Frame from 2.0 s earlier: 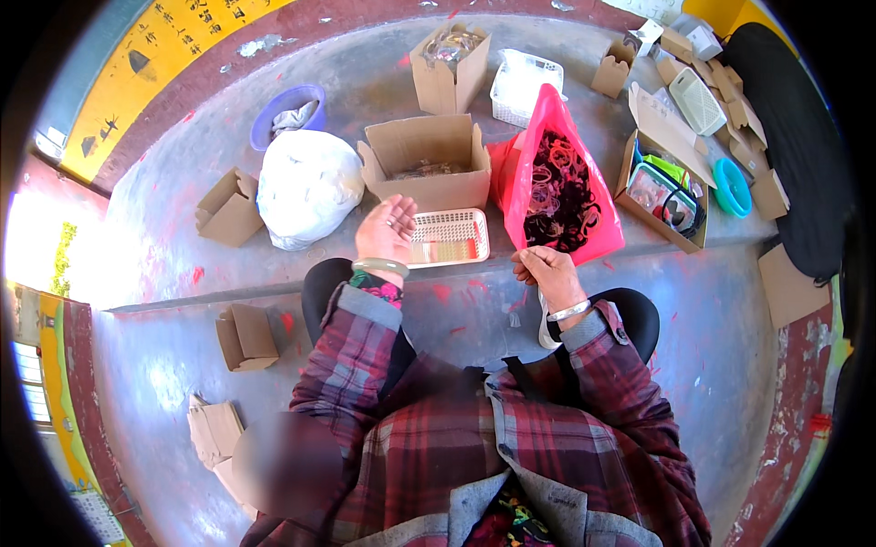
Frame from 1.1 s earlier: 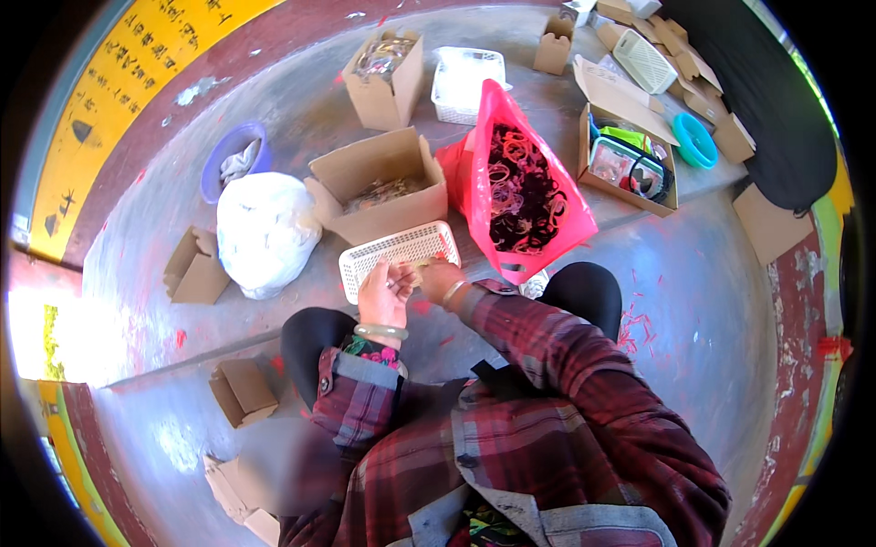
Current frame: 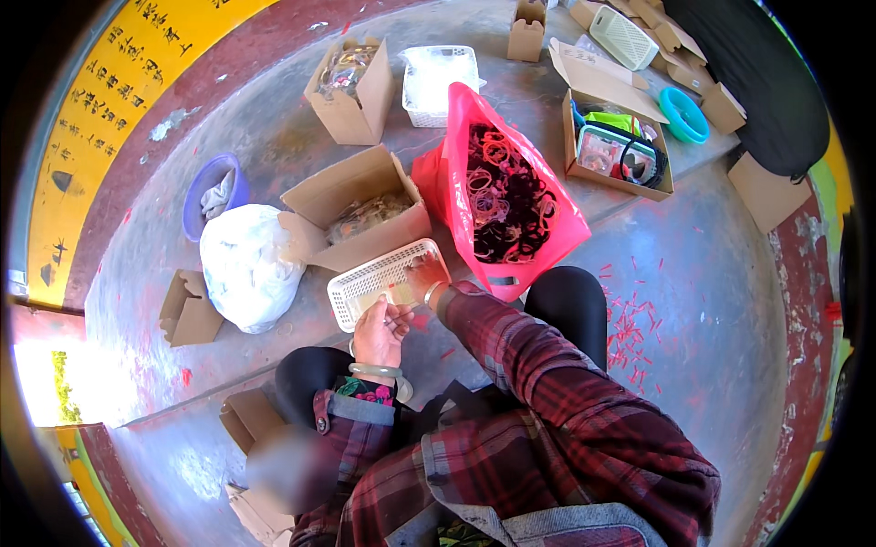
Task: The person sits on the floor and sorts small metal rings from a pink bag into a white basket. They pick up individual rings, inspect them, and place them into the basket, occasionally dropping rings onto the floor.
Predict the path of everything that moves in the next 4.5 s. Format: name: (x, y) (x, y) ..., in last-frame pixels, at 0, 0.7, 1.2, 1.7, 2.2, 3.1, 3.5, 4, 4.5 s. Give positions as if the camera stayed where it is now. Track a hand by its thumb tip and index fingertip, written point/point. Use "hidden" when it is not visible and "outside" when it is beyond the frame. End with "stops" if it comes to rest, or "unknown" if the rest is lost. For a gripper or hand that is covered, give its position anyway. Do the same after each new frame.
small clear plastic bag with red strip: hidden hidden hidden hidden (391, 288) (420, 242) (424, 252) (423, 267) (419, 267)
stack of clear plastic bags: (398, 293) (391, 296) (388, 299) (391, 297) (375, 310) (350, 339) stops
left hand: (380, 299)/(391, 310) (380, 300)/(392, 310) (382, 300)/(393, 310) (382, 298)/(393, 310) (355, 289)/(366, 289) (407, 287)/(414, 282) (418, 286)/(424, 281) stops
right hand: (413, 277)/(413, 273) (417, 276)/(418, 277) (410, 286)/(413, 282) (411, 273)/(417, 275) (389, 273)/(393, 277) (467, 232)/(458, 240) (438, 271)/(435, 270) (439, 293)/(440, 294) (440, 297)/(442, 296)

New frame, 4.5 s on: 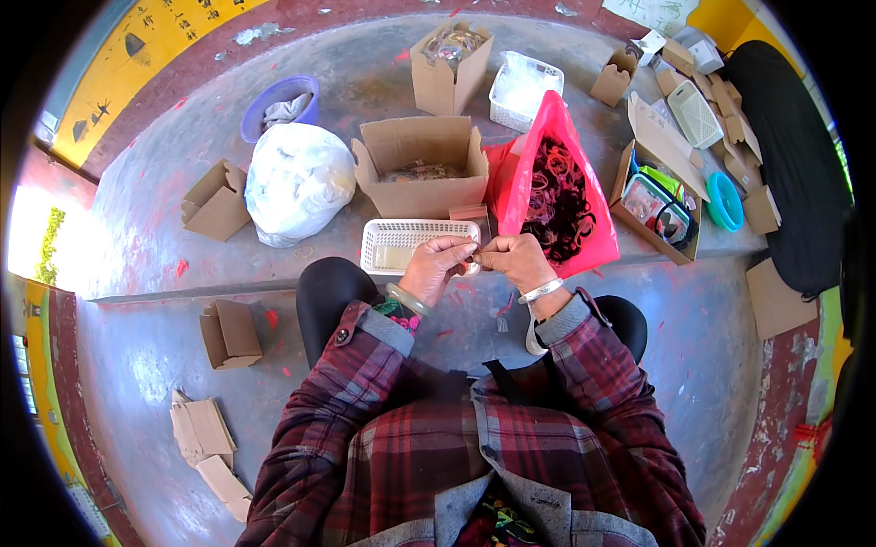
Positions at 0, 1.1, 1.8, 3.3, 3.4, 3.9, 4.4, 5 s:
small clear plastic bag with red strip: (469, 226) (464, 225) (453, 234) (460, 252) (468, 252) (490, 251) (482, 259) (474, 257)
left hand: (466, 247)/(472, 245) (466, 244)/(472, 243) (460, 243)/(464, 246) (458, 246)/(457, 242) (459, 248)/(458, 243) (481, 270)/(479, 236) (481, 278)/(487, 276) (475, 268)/(483, 265)
right hand: (479, 259)/(480, 260) (472, 261)/(474, 262) (469, 274)/(472, 272) (494, 230)/(482, 255) (490, 237)/(481, 257) (493, 245)/(492, 248) (490, 266)/(493, 253) (487, 261)/(491, 262)

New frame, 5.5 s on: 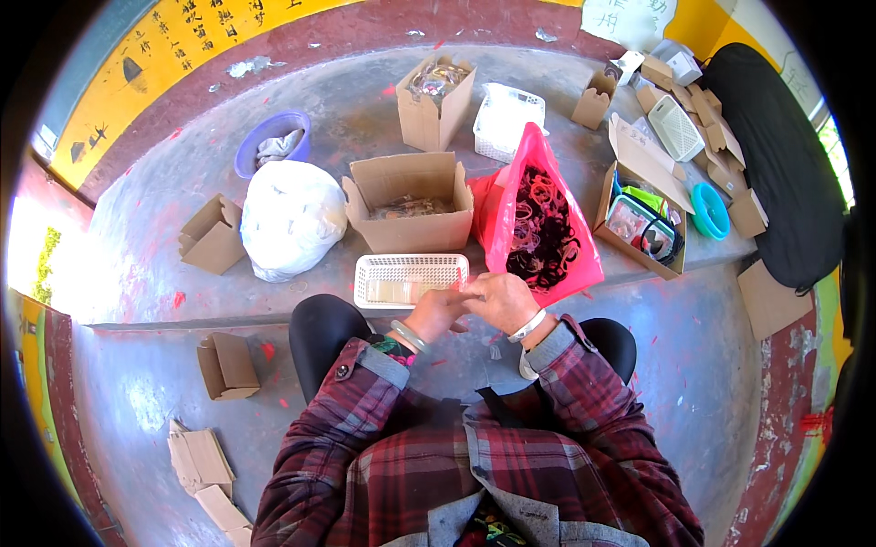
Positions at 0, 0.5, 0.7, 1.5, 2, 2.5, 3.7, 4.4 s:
left hand: (468, 303)/(474, 301) (471, 310)/(478, 304) (472, 309)/(478, 301) (476, 327)/(483, 310) (468, 322)/(474, 311) (470, 313)/(474, 314) (471, 310)/(477, 290) (454, 292)/(461, 284)
right hand: (470, 300)/(472, 298) (473, 304)/(477, 306) (470, 302)/(474, 306) (467, 311)/(471, 313) (472, 297)/(477, 299) (480, 307)/(472, 301) (480, 300)/(477, 300) (464, 301)/(460, 284)

